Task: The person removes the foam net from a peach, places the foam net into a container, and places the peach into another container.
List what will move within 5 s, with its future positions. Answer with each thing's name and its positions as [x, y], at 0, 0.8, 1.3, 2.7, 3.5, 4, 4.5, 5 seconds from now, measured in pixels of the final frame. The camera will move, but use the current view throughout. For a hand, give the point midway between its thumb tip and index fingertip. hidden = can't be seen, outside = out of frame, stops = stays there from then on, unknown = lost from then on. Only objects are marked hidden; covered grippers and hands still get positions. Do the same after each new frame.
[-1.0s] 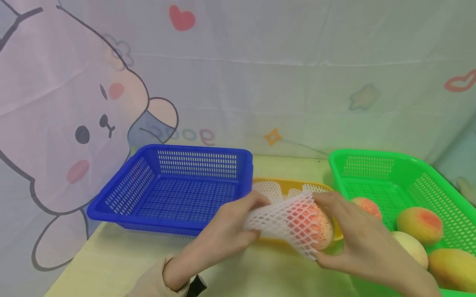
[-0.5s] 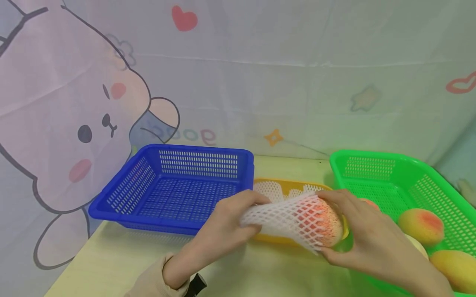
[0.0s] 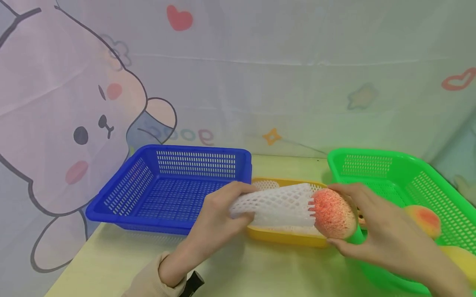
white foam net: [277, 207] [269, 197] [283, 201] [291, 192] [286, 190] [285, 197] [285, 200] [286, 201]
speckled pink peach: [334, 214] [351, 214] [370, 220] [405, 199] [390, 189] [387, 185] [380, 190] [384, 194]
left hand: [252, 201] [250, 194] [264, 201] [288, 196] [288, 193] [298, 212] [303, 219] [303, 220]
right hand: [321, 212] [334, 211] [355, 218] [391, 198] [374, 186] [373, 183] [366, 191] [371, 191]

